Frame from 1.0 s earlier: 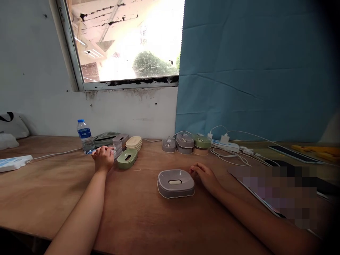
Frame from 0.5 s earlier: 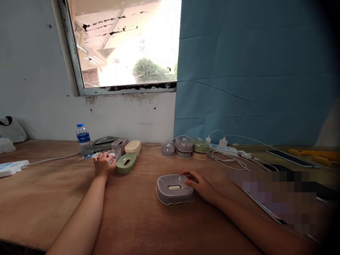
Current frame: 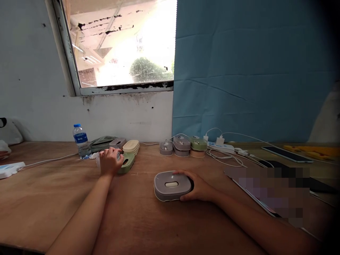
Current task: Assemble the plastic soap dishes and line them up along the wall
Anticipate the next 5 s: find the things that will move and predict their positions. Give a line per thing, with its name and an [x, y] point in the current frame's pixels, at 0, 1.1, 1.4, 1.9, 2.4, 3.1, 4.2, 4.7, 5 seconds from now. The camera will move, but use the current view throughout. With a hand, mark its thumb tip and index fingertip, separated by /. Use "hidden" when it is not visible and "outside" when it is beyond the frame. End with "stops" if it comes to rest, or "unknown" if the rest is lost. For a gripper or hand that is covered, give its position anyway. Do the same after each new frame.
gray slotted soap dish body: [173, 186] [174, 179] [174, 179] [183, 162] [176, 177] [129, 155] [126, 157] stops
cream soap dish tray: [172, 186] [173, 180] [173, 180] [160, 171] stops
left hand: [122, 155]/[121, 151] [165, 193]/[164, 166] [163, 197]/[163, 163] [161, 185]/[157, 172] [170, 190]/[177, 180] [135, 160]/[134, 157] [131, 162]/[130, 158] [132, 162]/[132, 159] [133, 164]/[132, 158]
right hand: [183, 200]/[175, 173] [180, 189]/[177, 177] [181, 189]/[177, 176] [189, 166]/[186, 167] [184, 185]/[182, 177] [184, 173]/[184, 169] [184, 176]/[183, 174] stops

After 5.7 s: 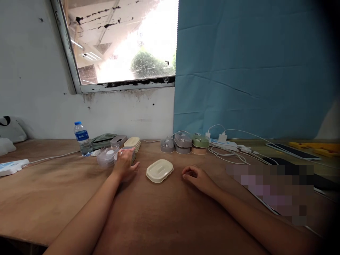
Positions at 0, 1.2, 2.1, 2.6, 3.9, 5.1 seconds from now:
cream soap dish tray: [159, 171] [136, 138] [132, 140] stops
clear plastic soap dish lid: [167, 142] [167, 142] [169, 141] [163, 152] [174, 182] [175, 174]
gray slotted soap dish body: [167, 147] [167, 147] [170, 144] [163, 156] [175, 187] [175, 187]
left hand: [139, 163]/[138, 151] [134, 140]/[136, 137] [176, 150]/[165, 139] [169, 163]/[156, 149] [163, 203]/[166, 172] [162, 182]/[160, 158]
right hand: [184, 175]/[183, 174] [187, 183]/[185, 181] [188, 185]/[185, 184] [188, 185]/[185, 184] [186, 203]/[178, 168] [184, 194]/[181, 164]

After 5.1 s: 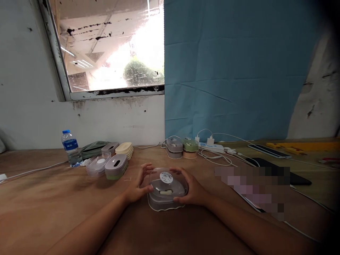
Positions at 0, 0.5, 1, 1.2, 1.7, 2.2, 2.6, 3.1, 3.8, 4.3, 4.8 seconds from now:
clear plastic soap dish lid: [166, 180] [167, 174] [148, 160] [145, 165] [148, 168] [145, 161] [139, 153] stops
gray slotted soap dish body: [167, 194] [167, 194] [167, 194] [167, 194] [167, 194] [167, 194] [167, 194] [166, 193] [166, 193] [166, 186] [165, 183]
cream soap dish tray: [166, 193] [166, 193] [166, 193] [166, 193] [166, 193] [166, 193] [166, 193] [166, 193] [165, 192] [166, 186] [164, 185]
left hand: [153, 189]/[151, 165] [148, 171]/[153, 173] [141, 165]/[144, 163] [143, 169]/[145, 170] [145, 177]/[147, 174] [146, 168]/[150, 168] [142, 159]/[144, 158] [143, 161]/[142, 159] [150, 167]/[153, 169] [157, 207]/[157, 173] [157, 202]/[155, 171]
right hand: [175, 200]/[172, 170] [173, 192]/[177, 163] [177, 178]/[180, 159] [178, 176]/[181, 160] [178, 175]/[179, 162] [179, 175]/[179, 164] [175, 181]/[173, 181] [173, 192]/[170, 188] [177, 211]/[166, 186] [174, 205]/[168, 180] [174, 201]/[170, 173]

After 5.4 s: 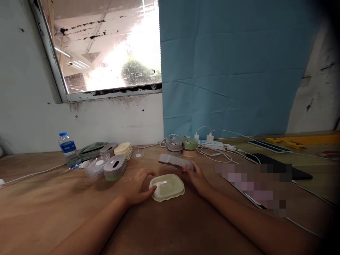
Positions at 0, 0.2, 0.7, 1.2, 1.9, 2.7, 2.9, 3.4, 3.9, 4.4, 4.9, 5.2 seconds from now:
gray slotted soap dish body: [176, 162] [177, 162] [184, 161] [185, 159] [183, 160] [181, 161] [181, 160] [175, 169] [165, 178] [114, 158] [114, 160] [114, 161]
cream soap dish tray: [167, 187] [168, 187] [167, 184] [158, 173] [129, 141] [125, 144] stops
left hand: [155, 188]/[156, 176] [159, 202]/[164, 193] [159, 197]/[164, 188] [158, 188]/[160, 185] [132, 145]/[128, 144] [125, 148]/[125, 146] [129, 145]/[128, 142] [164, 168]/[165, 160] [154, 183]/[156, 179] [115, 166]/[116, 160] [118, 167]/[119, 162] [118, 167]/[119, 162]
right hand: [182, 163]/[183, 163] [189, 159]/[183, 161] [197, 158]/[186, 159] [198, 158]/[188, 159] [196, 158]/[185, 159] [194, 158]/[184, 159] [194, 158]/[184, 160] [186, 162]/[179, 166] [180, 169]/[175, 168] [176, 171]/[176, 171] stops

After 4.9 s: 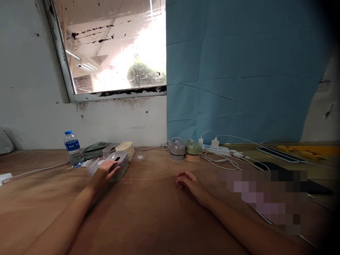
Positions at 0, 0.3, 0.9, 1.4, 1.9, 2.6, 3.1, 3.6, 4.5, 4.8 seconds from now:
clear plastic soap dish lid: [176, 143] [176, 143] [176, 143] [174, 144] [173, 145] [161, 178] [161, 185] [163, 188] [184, 167] [181, 168]
gray slotted soap dish body: [176, 147] [176, 147] [176, 147] [174, 148] [173, 150] [161, 185] [162, 192] [164, 195] [167, 197] [167, 197]
cream soap dish tray: hidden hidden hidden hidden hidden [162, 185] [163, 191] [164, 194] [167, 196] [167, 196]
left hand: [118, 168]/[120, 163] [119, 169]/[120, 163] [122, 170]/[123, 160] [140, 186]/[146, 183] [140, 185]/[145, 184] [150, 175]/[145, 164] [151, 204]/[153, 172] [154, 208]/[156, 175] [150, 179]/[153, 173] [160, 172]/[169, 170]
right hand: [178, 177]/[178, 177] [177, 177]/[178, 178] [177, 178]/[176, 176] [174, 155]/[177, 143] [173, 153]/[176, 144] [172, 200]/[170, 179] [182, 209]/[173, 186] [177, 208]/[171, 183] [188, 167]/[187, 169] [188, 169]/[189, 172]

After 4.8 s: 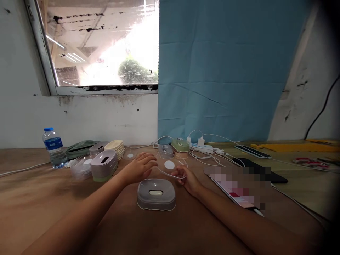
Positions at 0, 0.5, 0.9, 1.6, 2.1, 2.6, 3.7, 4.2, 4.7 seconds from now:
clear plastic soap dish lid: [170, 166] [147, 150] [132, 149] [131, 152] stops
gray slotted soap dish body: [156, 194] [156, 194] [156, 194] [156, 194] [156, 194] [156, 194] [158, 183] [164, 170] [176, 159]
left hand: [150, 170]/[158, 168] [146, 159]/[147, 158] [133, 154]/[134, 153] [134, 157]/[134, 155] [132, 158]/[135, 154] [151, 174]/[152, 166] [151, 199]/[144, 167] [149, 201]/[148, 175] [144, 203]/[146, 199]
right hand: [177, 167]/[177, 169] [185, 161]/[180, 166] [183, 162]/[177, 167] [183, 162]/[177, 167] [182, 163]/[176, 167] [174, 165]/[174, 170] [165, 204]/[157, 187] [167, 182]/[164, 172] [179, 162]/[175, 166]

